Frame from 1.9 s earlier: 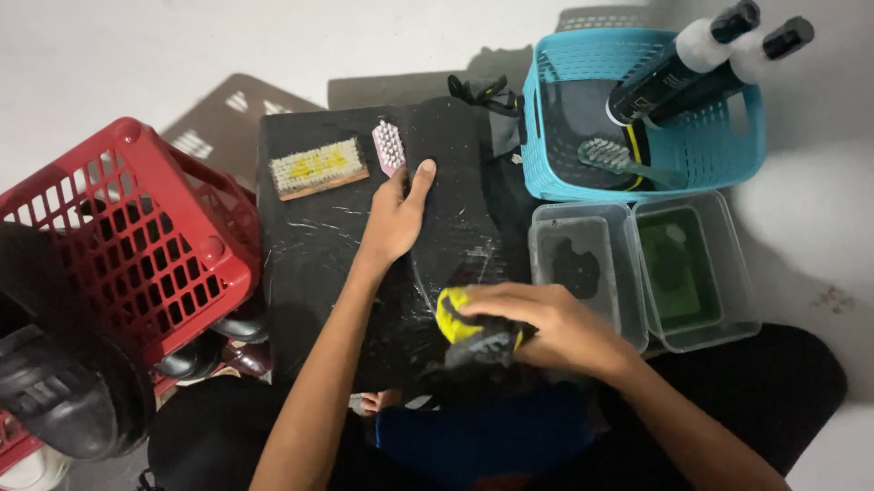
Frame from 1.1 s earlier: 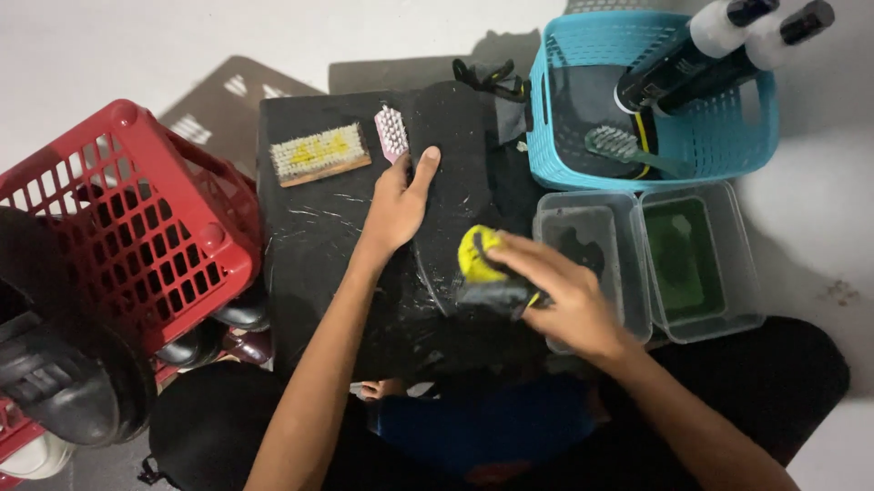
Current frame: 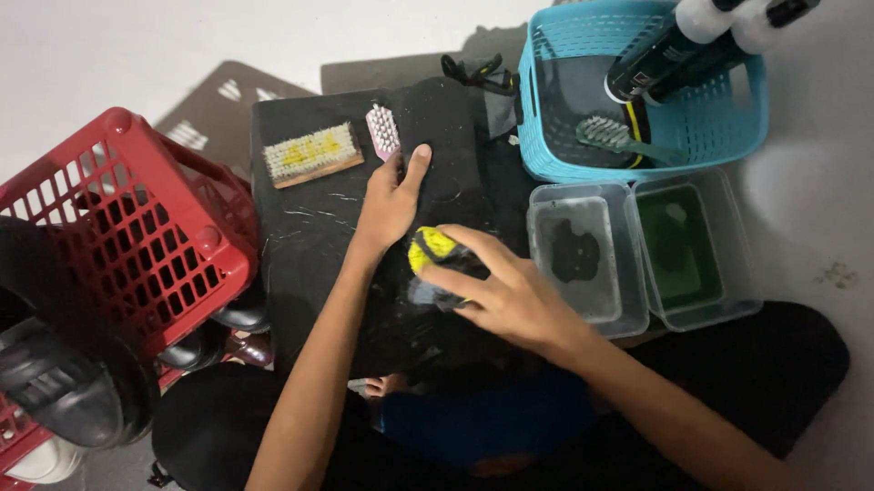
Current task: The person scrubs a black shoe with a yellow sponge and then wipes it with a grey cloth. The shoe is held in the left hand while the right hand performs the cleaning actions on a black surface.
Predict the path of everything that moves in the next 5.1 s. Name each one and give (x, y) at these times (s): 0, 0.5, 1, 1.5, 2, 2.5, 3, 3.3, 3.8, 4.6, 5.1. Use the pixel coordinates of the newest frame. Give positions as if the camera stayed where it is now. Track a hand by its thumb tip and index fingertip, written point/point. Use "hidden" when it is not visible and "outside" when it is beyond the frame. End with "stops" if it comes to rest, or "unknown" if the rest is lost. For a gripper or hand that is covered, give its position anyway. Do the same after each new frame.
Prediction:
black leather loafer: (448, 188) (445, 190) (450, 191) (448, 190) (446, 193) (446, 191) (446, 194) (442, 200) (441, 204) stops
yellow and grey sponge cloth: (440, 266) (485, 228) (495, 292) (441, 337) (501, 257) (477, 259) (470, 260) (472, 269) (469, 272) (438, 289) (472, 293)
left hand: (418, 154)/(425, 170) (422, 156)/(425, 168) (419, 152)/(425, 167) (425, 150)/(397, 186) (420, 153)/(426, 186) (423, 152)/(424, 194) (422, 152)/(426, 185) (437, 155)/(428, 184) (425, 156)/(421, 179) (427, 155)/(423, 189) (428, 155)/(424, 196)
right hand: (447, 294)/(419, 272) (490, 269)/(470, 226) (530, 329)/(481, 308) (471, 373)/(425, 342) (517, 294)/(488, 250) (497, 297)/(462, 248) (486, 300)/(453, 248) (487, 314)/(454, 260) (487, 315)/(452, 263) (457, 331)/(423, 288) (488, 330)/(456, 282)

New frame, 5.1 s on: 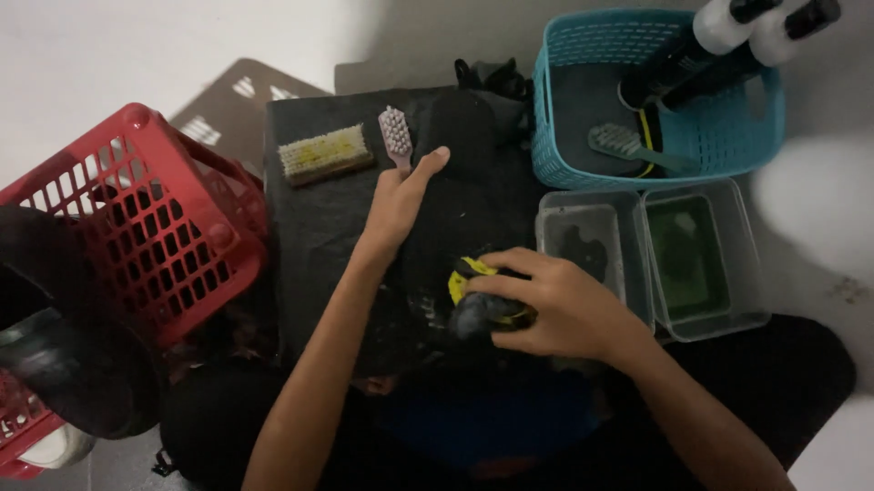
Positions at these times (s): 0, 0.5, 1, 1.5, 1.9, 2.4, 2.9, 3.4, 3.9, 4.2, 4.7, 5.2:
black leather loafer: (448, 211) (420, 215) (351, 202) (365, 214) (374, 213) (394, 206) (414, 217) (403, 234) (409, 209) stops
yellow and grey sponge cloth: (481, 297) (486, 299) (470, 216) (474, 231) stops
grey cloth with yellow underside: (500, 93) (500, 93) (500, 93) (500, 93) (442, 91) (449, 241) (447, 274) (468, 279) (531, 207) (387, 102) (389, 195) (428, 116)
left hand: (439, 157)/(434, 198) (432, 155)/(414, 182) (377, 135)/(361, 169) (395, 157)/(340, 202) (407, 155)/(372, 198) (411, 151)/(388, 184) (429, 172)/(409, 224) (355, 137)/(357, 121) (372, 142)/(403, 151) (382, 139)/(399, 142) (378, 131)/(376, 156) (379, 139)/(405, 151)
right hand: (495, 334)/(464, 285) (500, 333)/(467, 285) (476, 267)/(462, 215) (497, 159)/(444, 84) (482, 108)/(453, 75) (471, 227)/(477, 184) (424, 274)/(443, 217) (456, 276)/(461, 223) (552, 219)/(604, 123) (467, 60)/(435, 29) (453, 214)/(431, 190) (501, 79)/(484, 43)

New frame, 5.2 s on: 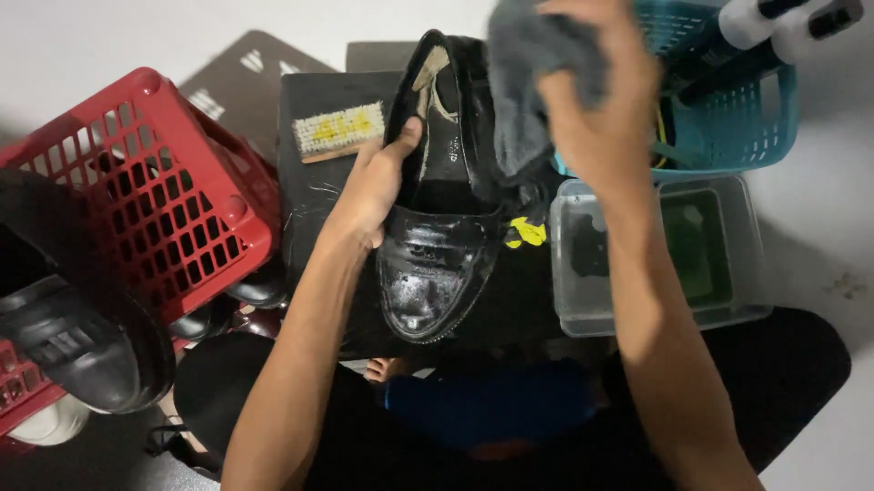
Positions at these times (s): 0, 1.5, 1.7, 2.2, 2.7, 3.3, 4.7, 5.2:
black leather loafer: (440, 191) (411, 166) (413, 166) (394, 155) (428, 160) (429, 184) (428, 202) (438, 197)
grey cloth with yellow underside: (535, 75) (430, 329) (504, 304) (492, 230) (510, 256) (425, 61) (483, 191) (717, 53)
left hand: (418, 115)/(436, 131) (373, 103)/(370, 136) (380, 111)/(380, 132) (244, 82)/(283, 72) (427, 146)/(416, 104) (399, 88)/(407, 99) (436, 101)/(438, 139) (429, 97)/(435, 127)
right hand: (553, 58)/(545, 18) (436, 343)/(431, 310) (539, 302)/(554, 272) (483, 232)/(499, 203) (488, 245)/(535, 206) (428, 126)/(405, 70) (516, 267)/(460, 242) outside

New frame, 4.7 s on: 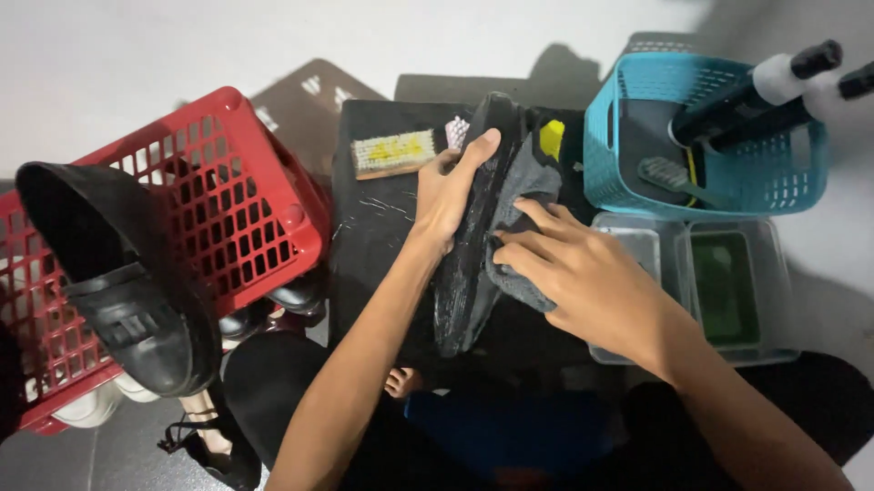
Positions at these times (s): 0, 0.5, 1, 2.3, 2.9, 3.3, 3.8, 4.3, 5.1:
grey cloth with yellow underside: (526, 218) (751, 114) (492, 151) (514, 205) (515, 222) (490, 208) (549, 130) (509, 219) (517, 154)
left hand: (493, 137)/(487, 169) (487, 133)/(484, 158) (466, 128)/(462, 146) (474, 121)/(462, 152) (477, 123)/(467, 164) (469, 122)/(461, 159) (465, 121)/(455, 164) (454, 124)/(470, 146) (473, 131)/(445, 171)
right hand: (550, 291)/(501, 263) (833, 67)/(840, 45) (465, 175)/(475, 111) (505, 201)/(503, 186) (500, 224)/(506, 220) (486, 206)/(495, 185) (521, 128)/(536, 92) (499, 230)/(492, 197) (504, 149)/(504, 151)

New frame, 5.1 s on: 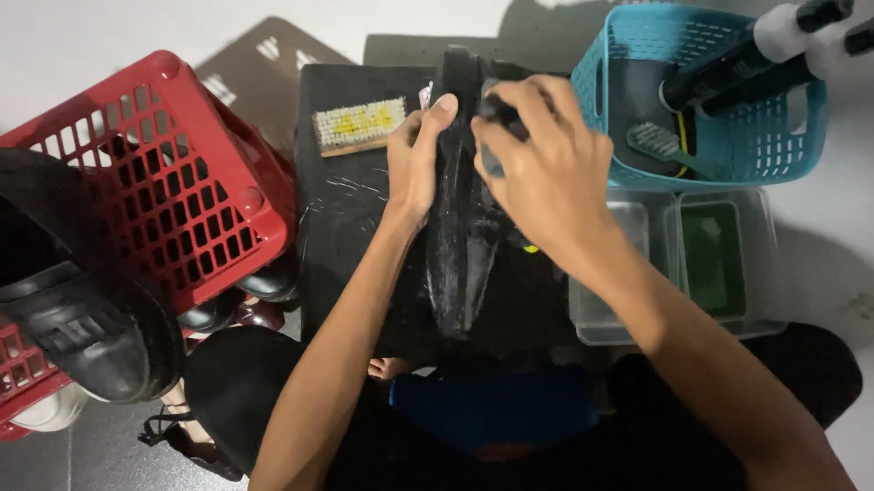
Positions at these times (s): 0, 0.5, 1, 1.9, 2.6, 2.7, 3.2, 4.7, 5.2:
black leather loafer: (463, 194) (462, 186) (461, 178) (461, 180) (441, 197) (439, 195) (427, 178) (393, 149) (396, 154)
grey cloth with yellow underside: (500, 125) (511, 64) (545, 93) (535, 52) (499, 139) (490, 155) (512, 130) (471, 219) (461, 296)
left hand: (449, 100)/(420, 147) (434, 97)/(435, 91) (422, 96)/(461, 111) (414, 102)/(444, 120) (456, 149)/(410, 102) (436, 138)/(404, 109) (380, 113)/(377, 119) (343, 90)/(324, 104) (351, 95)/(336, 106)
right hand: (485, 121)/(485, 123) (484, 76)/(479, 62) (537, 67)/(525, 31) (526, 35)/(497, 17) (488, 90)/(472, 53) (480, 129)/(461, 100) (501, 95)/(478, 59) (457, 242)/(438, 224) (475, 289)/(448, 277)

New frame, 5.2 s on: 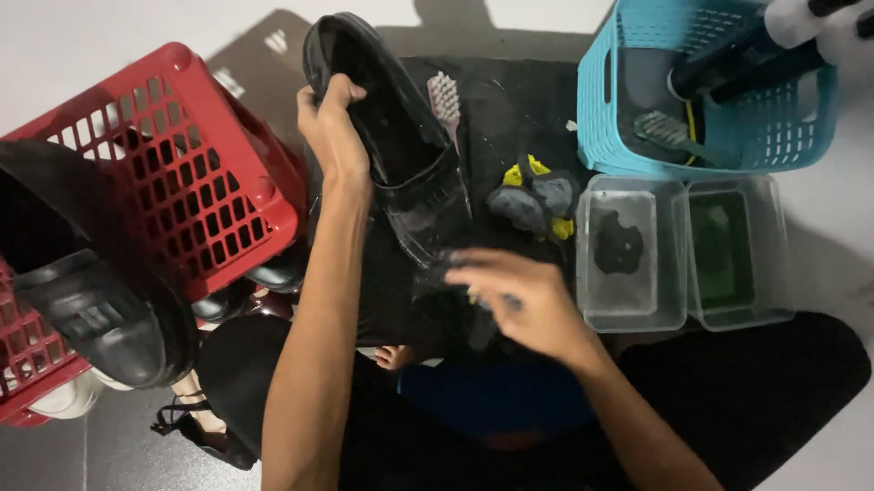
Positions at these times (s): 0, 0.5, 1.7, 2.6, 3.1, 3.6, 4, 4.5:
black leather loafer: (400, 147) (400, 151) (403, 154) (399, 146) (405, 167) (406, 163) stops
grey cloth with yellow underside: (464, 289) (433, 250) (442, 260) (447, 247) (454, 306) (440, 250) (474, 244) (445, 253)
left hand: (354, 88)/(340, 99) (358, 92)/(340, 99) (362, 91)/(342, 99) (364, 90)/(341, 99) (375, 96)/(351, 97) (379, 100)/(349, 105) (382, 99)/(353, 104) (384, 98)/(359, 102)
right hand: (478, 282)/(452, 270) (428, 277)/(417, 267) (452, 270)/(431, 255) (464, 265)/(444, 224) (457, 315)/(451, 302) (415, 277)/(442, 235) (465, 251)/(458, 216) (431, 286)/(434, 238)

